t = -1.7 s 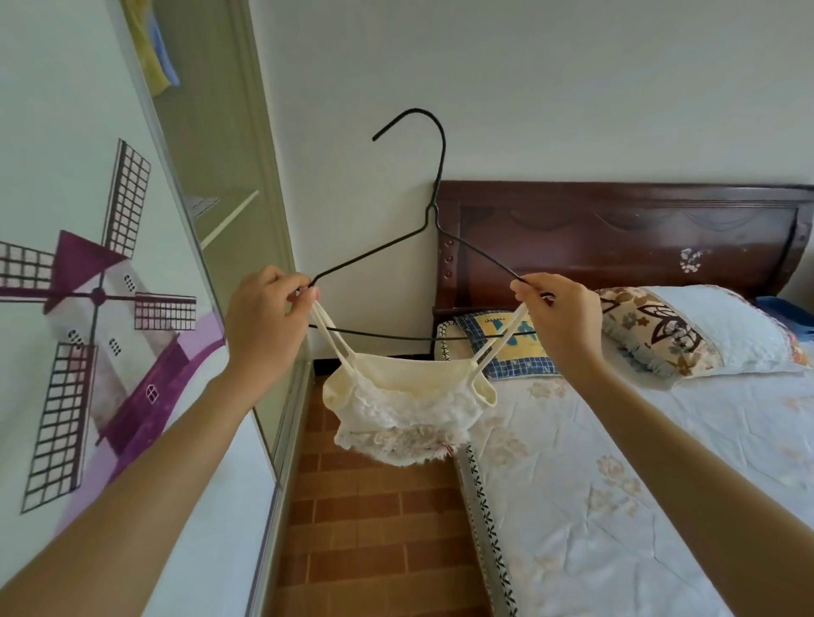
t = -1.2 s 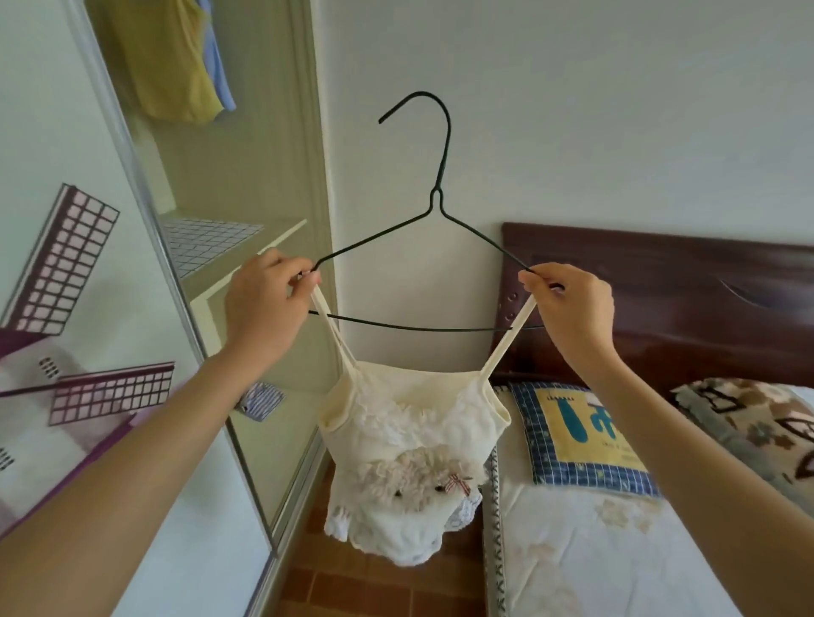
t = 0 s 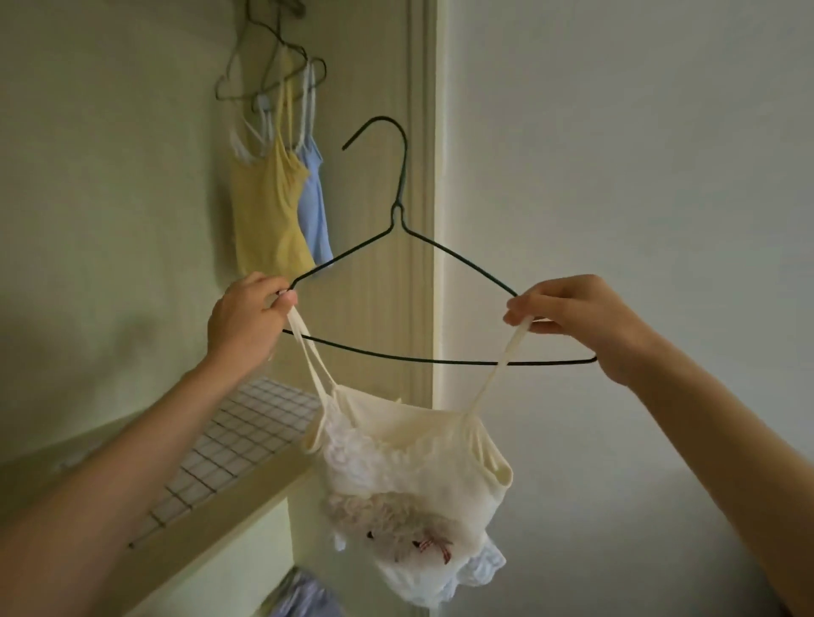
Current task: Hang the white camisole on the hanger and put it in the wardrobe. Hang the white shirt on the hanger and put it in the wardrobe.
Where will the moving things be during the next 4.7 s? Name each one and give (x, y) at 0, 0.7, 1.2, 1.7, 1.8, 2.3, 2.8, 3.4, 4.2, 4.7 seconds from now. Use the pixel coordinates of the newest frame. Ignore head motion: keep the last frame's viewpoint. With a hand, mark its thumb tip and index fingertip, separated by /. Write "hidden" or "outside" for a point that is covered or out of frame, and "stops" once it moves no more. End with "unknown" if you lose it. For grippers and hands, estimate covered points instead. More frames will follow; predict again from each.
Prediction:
black wire hanger: (404, 267) (359, 118) (300, 24) outside outside (259, 11) (258, 40) (281, 51) hidden hidden
white camisole: (407, 490) (378, 290) (306, 217) (231, 182) (234, 181) (259, 176) (251, 182) (287, 204) hidden hidden
left hand: (285, 290)/(288, 298) (302, 126)/(283, 114) (322, 34)/(341, 60) (268, 31)/(285, 35) (266, 35)/(282, 36) (258, 38)/(269, 37) (258, 43)/(274, 49) (254, 32)/(261, 44) outside unknown
right hand: (513, 304)/(507, 317) (421, 135)/(429, 123) (312, 52)/(311, 47) (265, 29)/(265, 27) (263, 33)/(261, 29) (259, 33)/(252, 29) (264, 41)/(261, 40) (276, 33)/(290, 2) outside unknown

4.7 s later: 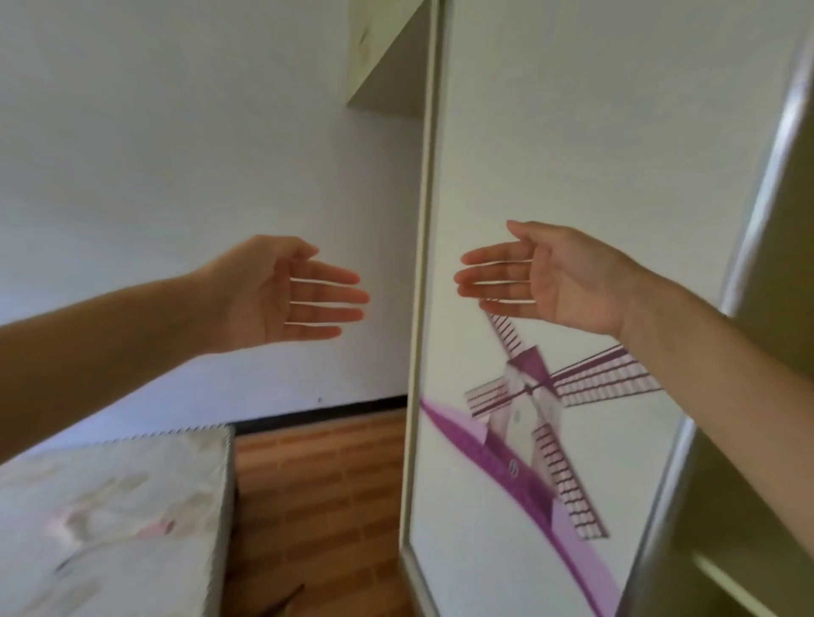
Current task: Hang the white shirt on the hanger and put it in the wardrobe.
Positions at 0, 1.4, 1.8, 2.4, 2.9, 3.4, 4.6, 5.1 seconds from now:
left hand: (316, 259)/(352, 289) (248, 338)/(273, 348) (223, 313)/(244, 321) (249, 295)/(262, 302) (264, 283)/(275, 289) (237, 264)/(248, 270) (179, 258)/(184, 265) (112, 264)/(119, 270)
right hand: (505, 230)/(465, 268) (346, 325)/(331, 342) (306, 303)/(293, 318) (307, 295)/(296, 305) (311, 279)/(301, 288) (277, 260)/(269, 269) (197, 257)/(193, 264) (130, 261)/(126, 270)

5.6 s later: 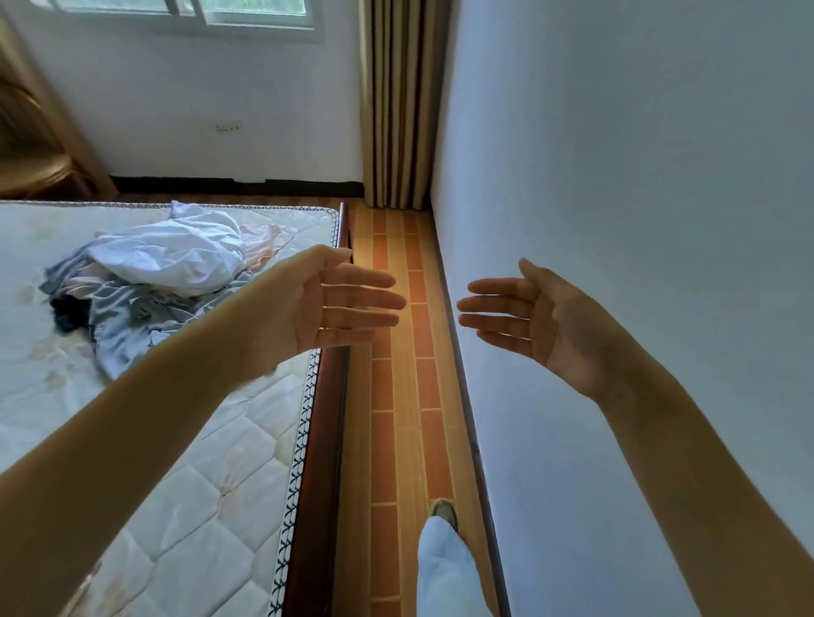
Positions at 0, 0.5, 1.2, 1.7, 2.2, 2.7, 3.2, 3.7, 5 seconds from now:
left hand: (354, 260)/(396, 289) (376, 146)/(402, 167) (279, 77)/(302, 94) (315, 65)/(333, 79) (358, 27)/(372, 37) (345, 9)/(357, 18) (286, 1)/(298, 9) (247, 4)/(256, 11) (131, 36)/(134, 40)
right hand: (518, 265)/(470, 290) (503, 135)/(472, 155) (377, 69)/(358, 89) (391, 63)/(375, 77) (415, 27)/(401, 38) (392, 4)/(380, 14) outside/(324, 5) outside (109, 18)/(122, 28)

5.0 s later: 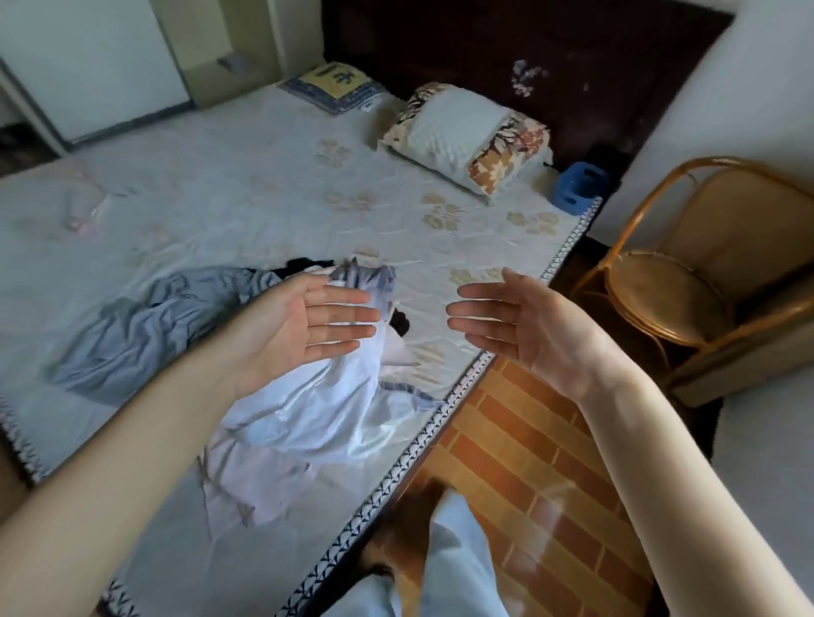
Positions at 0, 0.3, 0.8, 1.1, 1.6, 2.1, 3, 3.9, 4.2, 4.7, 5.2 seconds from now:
white shirt with grey-blue hem: (324, 394) (324, 394) (324, 394) (324, 394) (324, 394) (311, 345) (282, 99) outside outside outside outside
left hand: (332, 281)/(370, 302) (313, 241)/(348, 254) (307, 258)/(329, 266) (314, 286)/(321, 294) (358, 358)/(332, 350) (332, 334)/(332, 335) outside outside outside outside outside
right hand: (502, 275)/(458, 295) (449, 212)/(423, 235) (388, 221)/(381, 241) (347, 282)/(353, 294) (361, 339)/(338, 327) (349, 312)/(343, 311) outside outside outside outside outside

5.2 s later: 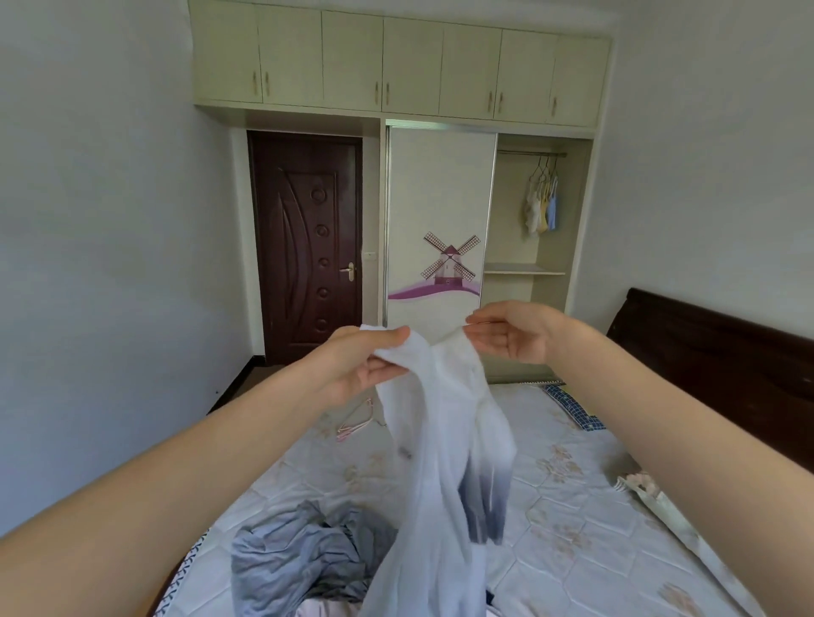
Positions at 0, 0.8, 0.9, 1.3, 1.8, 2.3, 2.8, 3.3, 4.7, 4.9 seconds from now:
white shirt with grey-blue hem: (443, 464) (407, 463) (411, 466) (421, 474) (405, 476) (385, 425) (329, 511) outside hidden hidden
left hand: (409, 335)/(412, 339) (405, 315)/(373, 291) (401, 341)/(352, 270) (390, 331)/(380, 346) (318, 292)/(323, 310) (353, 257)/(346, 277) (216, 385)/(222, 404) outside unknown
right hand: (472, 318)/(470, 320) (439, 325)/(431, 334) (425, 316)/(437, 334) (422, 342)/(422, 355) (475, 369)/(502, 377) (428, 261)/(427, 283) (347, 361)/(342, 381) outside unknown

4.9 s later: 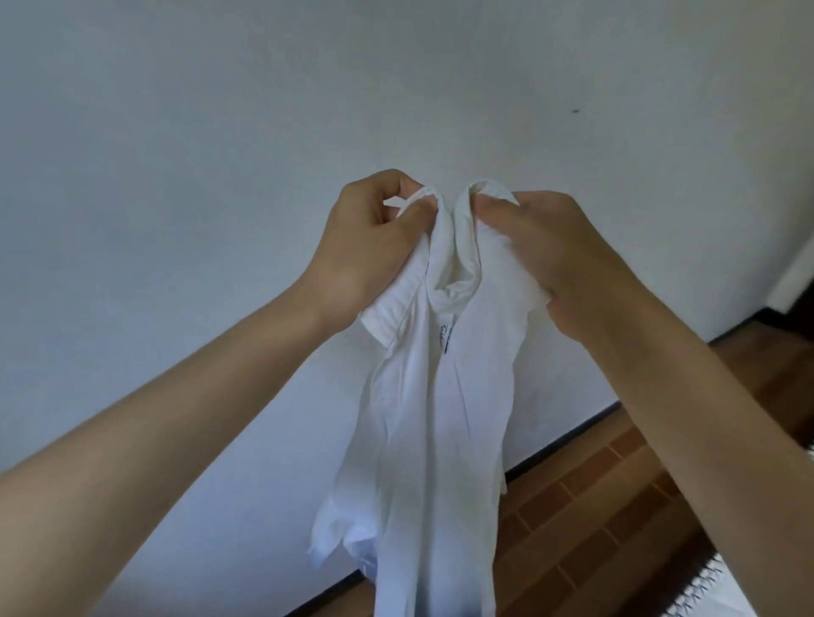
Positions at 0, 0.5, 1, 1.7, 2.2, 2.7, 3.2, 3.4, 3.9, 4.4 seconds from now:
white shirt with grey-blue hem: (432, 413) (569, 309) (646, 291) (796, 257) outside outside outside outside outside outside
left hand: (428, 192)/(434, 216) (604, 174)/(607, 188) (693, 178)/(691, 188) outside outside outside outside outside outside outside
right hand: (471, 200)/(476, 226) (642, 189)/(634, 207) (760, 197)/(749, 228) outside outside outside outside outside outside outside

